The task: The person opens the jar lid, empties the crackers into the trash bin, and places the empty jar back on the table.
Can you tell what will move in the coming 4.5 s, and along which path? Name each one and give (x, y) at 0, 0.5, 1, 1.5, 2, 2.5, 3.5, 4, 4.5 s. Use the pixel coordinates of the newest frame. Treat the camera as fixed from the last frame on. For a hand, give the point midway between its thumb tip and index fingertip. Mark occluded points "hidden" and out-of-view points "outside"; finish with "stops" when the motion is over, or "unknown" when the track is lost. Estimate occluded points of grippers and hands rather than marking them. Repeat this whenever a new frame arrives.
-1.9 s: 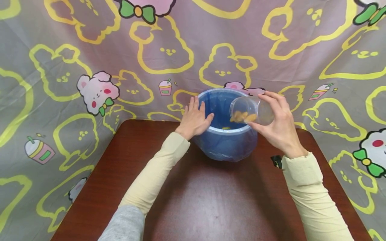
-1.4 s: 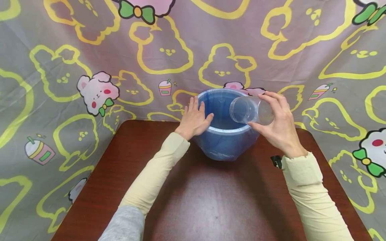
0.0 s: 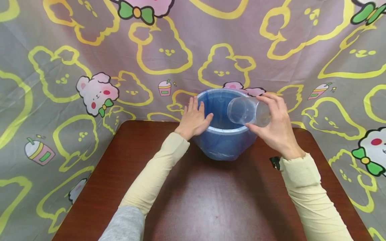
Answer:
clear plastic jar: (249, 111) (248, 113) (249, 114) (251, 116) (255, 119) (259, 123) (262, 127) (263, 127) (265, 128)
right hand: (252, 112) (252, 113) (255, 115) (257, 118) (261, 121) (264, 126) (264, 131) stops

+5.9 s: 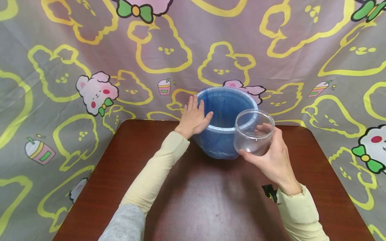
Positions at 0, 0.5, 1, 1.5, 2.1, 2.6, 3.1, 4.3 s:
clear plastic jar: (253, 133) (242, 140) (237, 144) (233, 147) (230, 152) (227, 156) (224, 159) (224, 164)
right hand: (252, 140) (242, 145) (235, 149) (233, 152) (230, 156) (227, 160) (225, 162) (224, 167)

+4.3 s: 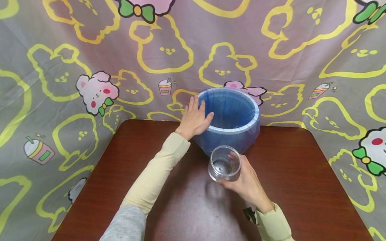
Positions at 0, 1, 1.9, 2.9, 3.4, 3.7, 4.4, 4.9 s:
clear plastic jar: (224, 165) (223, 171) (223, 173) (221, 176) (220, 178) (219, 179) (218, 181) (218, 183)
right hand: (225, 168) (224, 174) (225, 176) (223, 179) (222, 181) (222, 182) (222, 184) (221, 186)

